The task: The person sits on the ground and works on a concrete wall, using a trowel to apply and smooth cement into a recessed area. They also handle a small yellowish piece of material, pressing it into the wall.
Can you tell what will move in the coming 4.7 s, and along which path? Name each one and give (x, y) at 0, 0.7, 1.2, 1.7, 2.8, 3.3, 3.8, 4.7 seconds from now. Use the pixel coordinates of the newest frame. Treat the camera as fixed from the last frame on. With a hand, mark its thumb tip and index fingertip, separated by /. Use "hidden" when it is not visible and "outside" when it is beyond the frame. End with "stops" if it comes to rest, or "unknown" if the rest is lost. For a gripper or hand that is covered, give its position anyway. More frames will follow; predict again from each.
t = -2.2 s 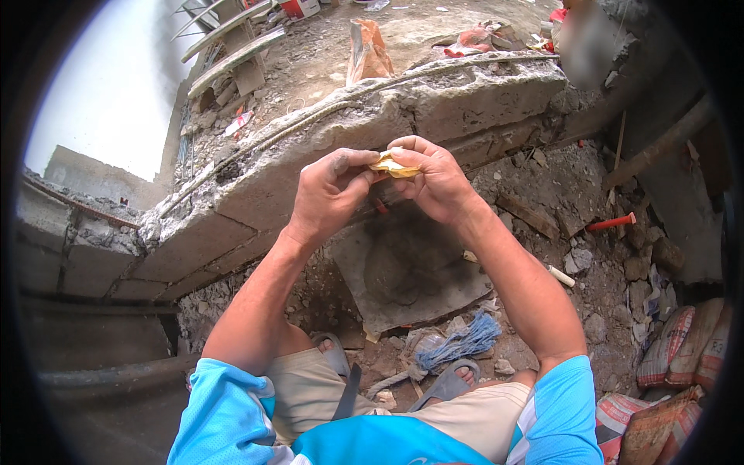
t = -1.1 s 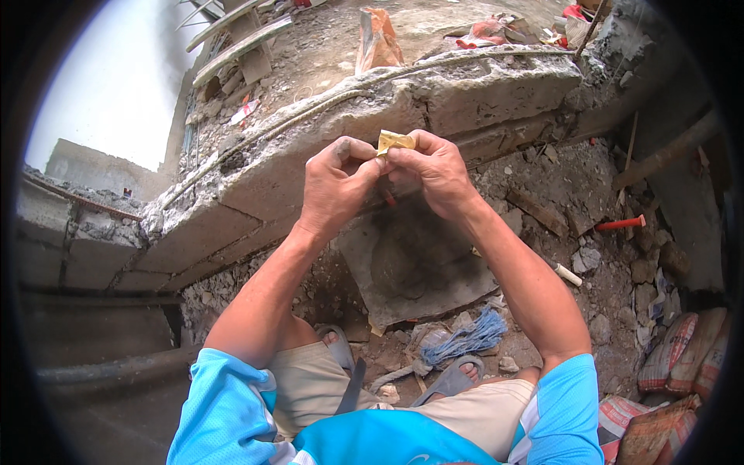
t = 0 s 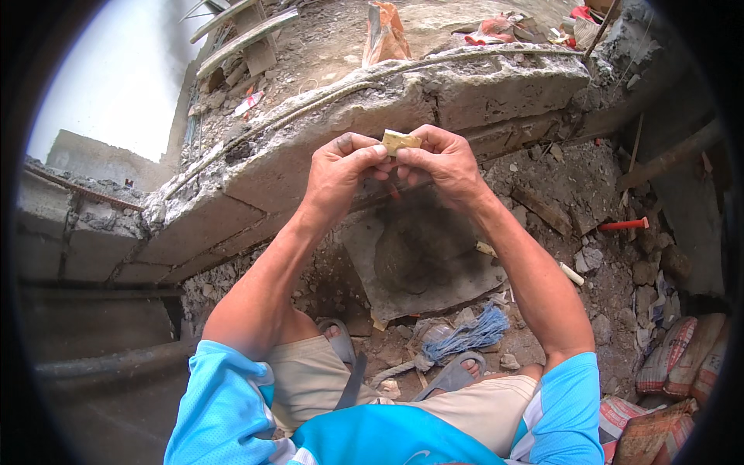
small yellowish folded piece of paper: (400, 143) (403, 152) (408, 151) (404, 171) (399, 210) (398, 203) (392, 209) (420, 218)
left hand: (379, 149)/(382, 149) (389, 156)/(390, 156) (388, 156)/(379, 150) (389, 169)/(395, 168) (380, 204)/(393, 205) (385, 198)/(392, 200) (390, 206)/(395, 211) (401, 209)/(400, 211)
right hand: (401, 150)/(399, 148) (403, 152)/(405, 152) (400, 156)/(397, 151) (399, 174)/(401, 172) (394, 198)/(395, 207) (390, 206)/(391, 199) (396, 211)/(401, 212) (408, 204)/(414, 214)

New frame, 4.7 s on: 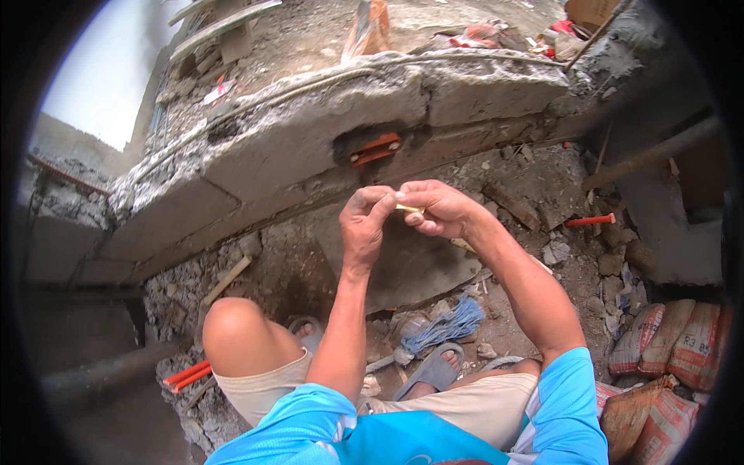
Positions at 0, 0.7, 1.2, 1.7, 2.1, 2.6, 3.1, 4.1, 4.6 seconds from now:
small yellowish folded piece of paper: (409, 209) (391, 182) (383, 168) (388, 163) (379, 161) (367, 162) hidden hidden hidden
left hand: (390, 199)/(390, 201) (372, 176)/(367, 176) (369, 169)/(378, 165) (372, 170)/(375, 163) (367, 168)/(371, 157) (373, 173)/(365, 156) (364, 180)/(365, 167) (363, 161)/(370, 162) (370, 177)/(356, 162)
right hand: (398, 195)/(402, 205) (387, 181)/(385, 187) (379, 170)/(373, 167) (383, 165)/(380, 165) (381, 160)/(378, 155) (376, 165)/(370, 156) (372, 171)/(370, 165) (367, 160)/(366, 160) (366, 165)/(370, 164)

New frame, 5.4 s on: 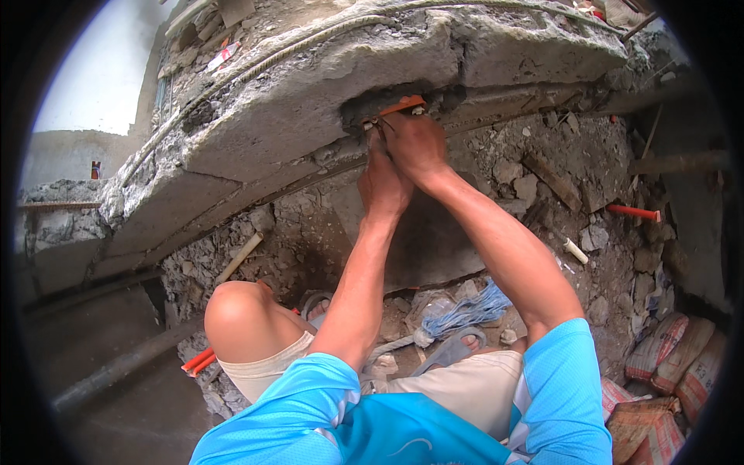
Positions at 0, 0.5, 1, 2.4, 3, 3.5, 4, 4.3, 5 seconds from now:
left hand: (410, 147)/(377, 126) (408, 150)/(376, 127) (401, 155)/(369, 128) (401, 152)/(367, 120) (397, 159)/(370, 127) (407, 159)/(375, 125) (421, 274)/(416, 232) (404, 303)/(409, 271) (408, 308)/(414, 283)
right hand: (385, 122)/(386, 123) (382, 124)/(385, 122) (391, 143)/(386, 124) (383, 127)/(378, 116) (373, 117)/(375, 126) (382, 115)/(382, 113) (383, 121)/(383, 116) (381, 117)/(375, 124) (380, 114)/(376, 121)

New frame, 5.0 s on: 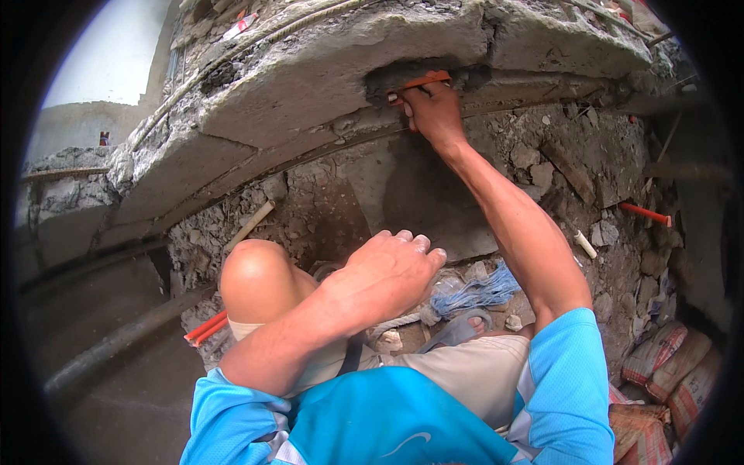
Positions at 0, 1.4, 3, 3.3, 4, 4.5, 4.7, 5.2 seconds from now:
left hand: (421, 282)/(429, 257) (419, 298)/(430, 267) (433, 364)/(434, 356) (447, 348)/(446, 338) (429, 360)/(434, 348) (429, 362)/(433, 350) (426, 355)/(428, 343) (424, 365)/(429, 352)
right hand: (402, 87)/(398, 93) (396, 130)/(399, 97) (538, 162)/(541, 154) (543, 176)/(543, 171) (529, 188)/(537, 187) (502, 202)/(505, 193) (503, 196)/(504, 189) (511, 203)/(513, 188)

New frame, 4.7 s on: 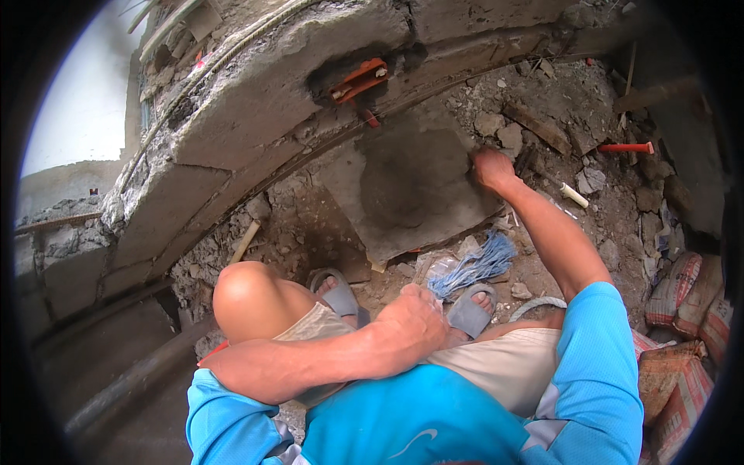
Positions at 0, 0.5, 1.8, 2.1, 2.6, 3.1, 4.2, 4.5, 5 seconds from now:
metal trowel with wooden handle: (458, 160) (454, 160) (439, 158) (449, 132) (421, 124) (434, 128) (466, 153) (484, 160) (477, 144)
left hand: (425, 335)/(426, 323) (425, 344)/(428, 331) (414, 342)/(416, 329) (420, 343)/(424, 329) (417, 349)/(420, 335) (413, 343)/(415, 329) outside/(188, 3) outside/(200, 12) outside/(225, 4)
right hand: (477, 168)/(476, 161) (483, 170)/(483, 156) (467, 157)/(467, 149) (481, 143)/(479, 137) (450, 130)/(446, 121) (470, 125)/(460, 118) (501, 153)/(497, 141) (514, 165)/(511, 153) (508, 148)/(504, 135)

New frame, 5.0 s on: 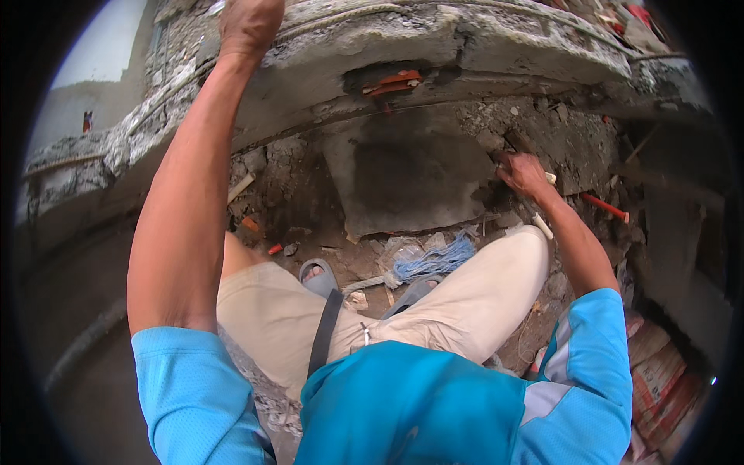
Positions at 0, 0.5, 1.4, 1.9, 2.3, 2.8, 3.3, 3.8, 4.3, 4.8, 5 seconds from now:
metal trowel with wooden handle: (474, 163) (465, 183) (434, 189) (443, 193) (493, 176) (491, 130) (493, 104) (479, 67) (469, 55) (551, 38) (560, 127)
right hand: (500, 172)/(501, 159) (488, 203)/(495, 193) (448, 204)/(457, 197) (458, 219)/(461, 208) (504, 211)/(506, 205) (510, 167)/(525, 176) (514, 142)/(528, 152) (508, 88)/(527, 101) (504, 70)/(532, 80) (618, 99)/(651, 131) (580, 193)/(591, 211)

